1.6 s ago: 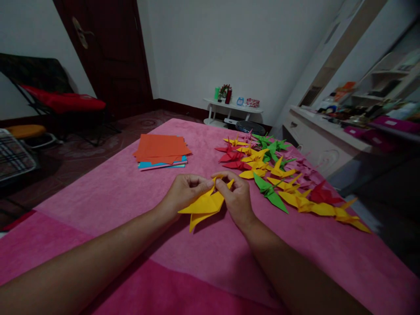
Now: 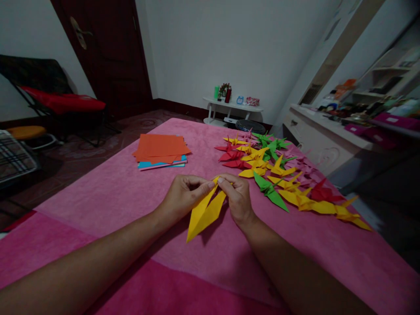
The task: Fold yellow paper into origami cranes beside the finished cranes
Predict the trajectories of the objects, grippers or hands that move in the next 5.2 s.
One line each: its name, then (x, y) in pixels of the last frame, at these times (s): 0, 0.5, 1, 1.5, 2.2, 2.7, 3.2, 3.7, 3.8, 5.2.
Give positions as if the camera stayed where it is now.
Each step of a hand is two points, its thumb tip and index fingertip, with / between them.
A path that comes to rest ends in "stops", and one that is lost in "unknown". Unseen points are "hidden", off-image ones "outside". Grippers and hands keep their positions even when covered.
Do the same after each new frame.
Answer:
partly folded yellow paper crane: (206, 211) (209, 210) (212, 184) (208, 178) (207, 189) (208, 186) (209, 193) (215, 193) (216, 193) (219, 193)
left hand: (217, 185)/(216, 193) (218, 188)/(215, 196) (206, 176)/(201, 177) (203, 177)/(193, 174) (210, 180)/(208, 180) (206, 180)/(201, 185) (204, 188)/(208, 178) (207, 196)/(214, 197) (208, 197)/(214, 198) (213, 191)/(216, 190)
right hand: (218, 179)/(213, 188) (216, 176)/(217, 191) (226, 169)/(219, 165) (212, 179)/(222, 166) (208, 181)/(211, 181) (214, 181)/(216, 177) (217, 186)/(214, 189) (229, 194)/(224, 197) (229, 193)/(224, 196) (228, 201)/(220, 190)

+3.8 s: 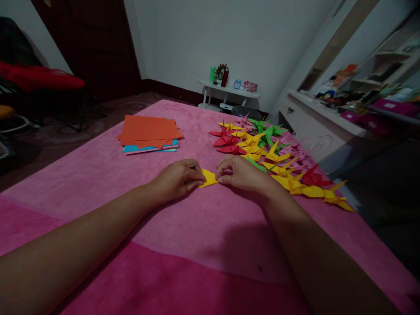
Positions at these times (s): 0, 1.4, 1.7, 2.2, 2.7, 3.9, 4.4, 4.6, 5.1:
partly folded yellow paper crane: (209, 179) (212, 178) (210, 179) (207, 165) (202, 157) (213, 164) (207, 178) stops
left hand: (200, 182)/(207, 183) (206, 176)/(209, 175) (209, 173)/(212, 173) (200, 147)/(191, 125) (208, 162)/(209, 163) (203, 171)/(205, 155) (200, 178)/(204, 176) (193, 181)/(199, 179) (191, 178)/(196, 180)
right hand: (222, 178)/(217, 181) (221, 187)/(213, 175) (223, 177)/(215, 175) (221, 171)/(221, 171) (218, 151)/(210, 160) (236, 159)/(233, 162) (214, 183)/(211, 173) (215, 183)/(209, 175) (209, 184)/(205, 181)

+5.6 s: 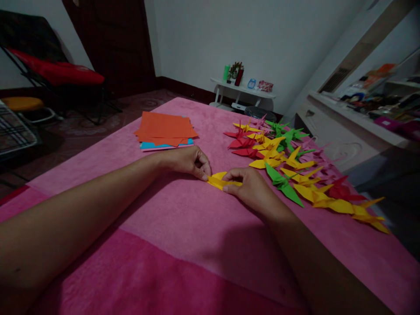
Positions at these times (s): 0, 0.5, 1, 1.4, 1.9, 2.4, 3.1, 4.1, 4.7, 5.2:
partly folded yellow paper crane: (219, 181) (217, 181) (216, 180) (217, 176) (218, 176) (217, 177) (220, 179) (222, 181) (227, 182) (229, 183)
left hand: (206, 181)/(209, 180) (202, 183)/(208, 181) (201, 182)/(210, 177) (208, 177)/(214, 171) (214, 176)/(213, 173) (210, 183)/(216, 175) (213, 172)/(212, 174) (214, 177)/(211, 178) (220, 181)/(215, 182) (220, 182)/(216, 181)
right hand: (225, 187)/(220, 183) (223, 186)/(219, 185) (223, 185)/(219, 184) (224, 180)/(222, 182) (223, 182)/(219, 183) (225, 175)/(224, 183) (225, 179)/(221, 180) (225, 180)/(227, 186) (231, 186)/(239, 191) (235, 189)/(243, 193)

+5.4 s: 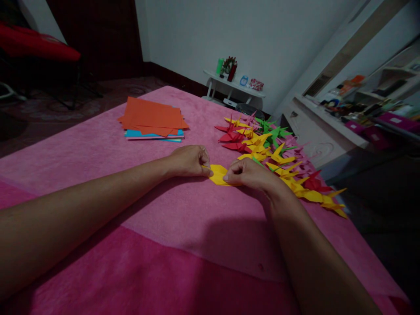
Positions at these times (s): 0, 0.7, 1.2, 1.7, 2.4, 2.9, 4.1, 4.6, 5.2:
partly folded yellow paper crane: (219, 175) (221, 176) (221, 176) (223, 178) (220, 176) (221, 163) (212, 172) (214, 178) (210, 181)
left hand: (211, 175)/(206, 173) (212, 176)/(206, 171) (214, 176)/(206, 172) (219, 179)/(207, 166) (219, 185)/(212, 162) (220, 162)/(210, 141) (227, 155)/(220, 152) (228, 161)/(224, 156) (225, 159)/(220, 166)
right hand: (225, 180)/(232, 185) (232, 185)/(240, 188) (238, 186)/(249, 188) unknown

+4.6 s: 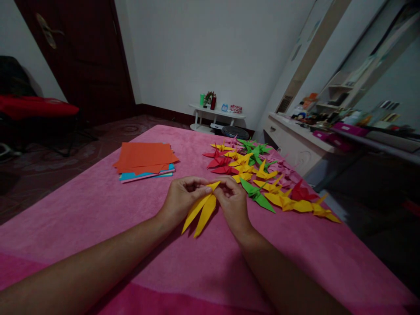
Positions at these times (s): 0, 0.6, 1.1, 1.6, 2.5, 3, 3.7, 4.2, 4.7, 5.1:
partly folded yellow paper crane: (203, 207) (201, 211) (200, 216) (199, 216) (202, 210) (203, 219) (206, 218) (217, 208) (209, 207) (207, 195)
left hand: (214, 189)/(210, 185) (211, 188)/(208, 195) (215, 197)/(212, 196) (213, 191)/(212, 198) (211, 191)/(209, 194) (216, 194)/(212, 194) (218, 206)/(214, 208) (220, 209)/(218, 214) (215, 199)/(211, 204) (206, 191)/(203, 184)
right hand: (215, 186)/(211, 185) (213, 189)/(214, 199) (217, 190)/(216, 194) (216, 187)/(215, 195) (217, 188)/(215, 192) (214, 189)/(215, 191) (215, 186)/(216, 193) (225, 180)/(227, 187) (219, 183)/(220, 186) (213, 187)/(213, 187)

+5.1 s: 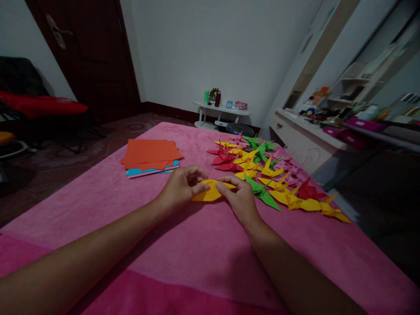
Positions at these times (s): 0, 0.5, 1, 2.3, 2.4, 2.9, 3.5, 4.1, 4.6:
partly folded yellow paper crane: (211, 191) (214, 184) (213, 192) (212, 197) (211, 198) (210, 198) (213, 195) (213, 197) (213, 201)
left hand: (211, 187)/(207, 180) (210, 183)/(205, 173) (211, 187)/(209, 179) (206, 192)/(209, 183) (205, 193)/(210, 184) (205, 192)/(211, 189) (204, 182)/(205, 184) stops
right hand: (218, 183)/(218, 183) (222, 180)/(222, 179) (217, 184)/(216, 185) (217, 188)/(216, 193) (216, 188)/(215, 194) (214, 189)/(213, 193) (217, 188)/(215, 189) (217, 187)/(217, 192) (214, 190)/(216, 194)

